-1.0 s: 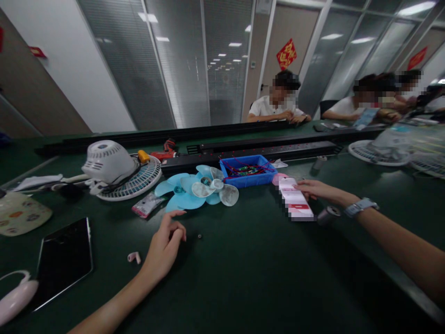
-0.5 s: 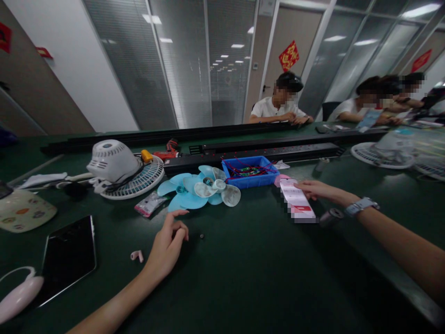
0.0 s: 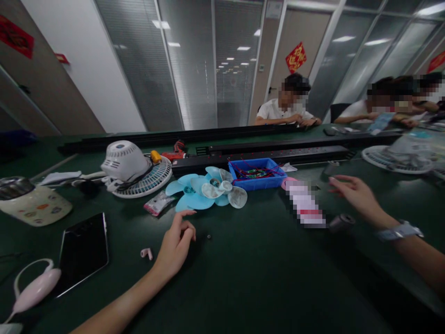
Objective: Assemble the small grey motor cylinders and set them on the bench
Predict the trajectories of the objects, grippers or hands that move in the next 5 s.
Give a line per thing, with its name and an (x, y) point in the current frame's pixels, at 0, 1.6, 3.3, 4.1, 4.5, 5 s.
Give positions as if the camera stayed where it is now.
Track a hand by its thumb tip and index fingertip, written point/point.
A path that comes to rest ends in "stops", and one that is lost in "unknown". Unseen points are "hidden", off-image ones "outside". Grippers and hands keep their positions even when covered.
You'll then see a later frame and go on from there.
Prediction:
small grey motor cylinder: (341, 223) (341, 223) hidden hidden (228, 288) (228, 292)
left hand: (145, 227)/(149, 213) (144, 229)/(150, 213) (143, 229)/(150, 218) (142, 231)/(150, 218) (152, 246)/(160, 239) (188, 313)/(195, 297)

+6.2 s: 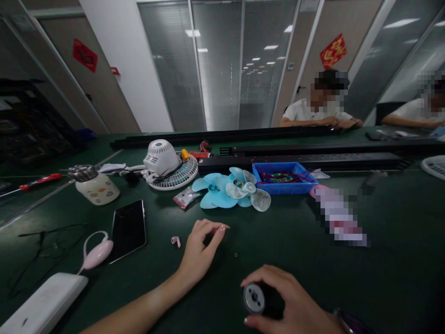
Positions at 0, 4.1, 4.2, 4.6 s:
small grey motor cylinder: (254, 298) hidden (416, 259) (438, 266)
left hand: (178, 228)/(182, 230) (180, 232)/(174, 252) stops

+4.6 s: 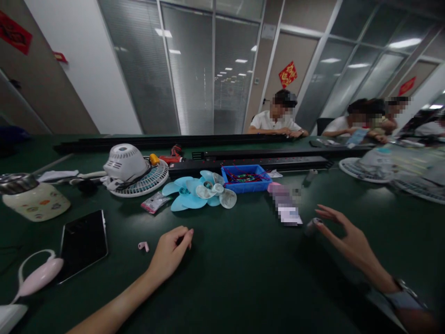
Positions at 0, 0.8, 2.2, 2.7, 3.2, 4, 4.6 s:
right hand: (274, 222)/(275, 205) (249, 211)/(247, 196) unknown

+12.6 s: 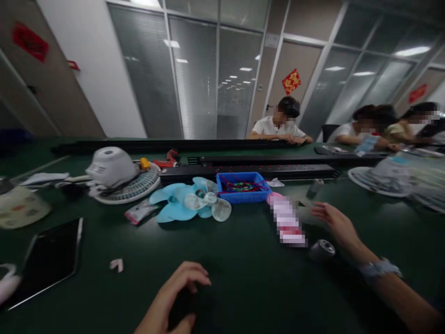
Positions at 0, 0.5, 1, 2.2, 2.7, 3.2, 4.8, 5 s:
small grey motor cylinder: (322, 250) (306, 250) (286, 250) (198, 283) (235, 274) (290, 262) hidden (323, 254)
left hand: (149, 309)/(161, 286) (124, 312)/(136, 294) (139, 307)/(145, 284) (139, 269)/(146, 263) (127, 259)/(139, 250) (121, 256)/(131, 256) (129, 258)/(137, 259) (129, 258)/(137, 258)

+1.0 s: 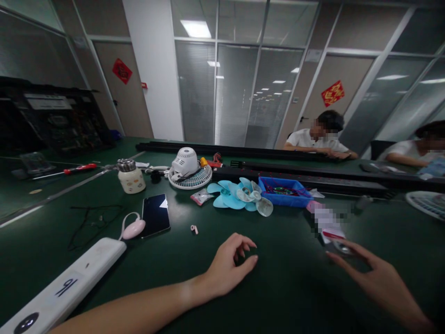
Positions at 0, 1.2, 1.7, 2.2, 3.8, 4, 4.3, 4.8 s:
small grey motor cylinder: (338, 248) (249, 261) (288, 255) (344, 247) hidden (383, 274) (371, 268) (250, 258)
left hand: (210, 260)/(211, 248) (199, 240)/(204, 238) (193, 230)/(198, 227) (188, 227)/(193, 230) (194, 230)/(197, 233) (194, 230)/(198, 233) (193, 231)/(198, 234) (210, 255)/(215, 246)
right hand: (275, 258)/(276, 243) (208, 269)/(207, 252) unknown

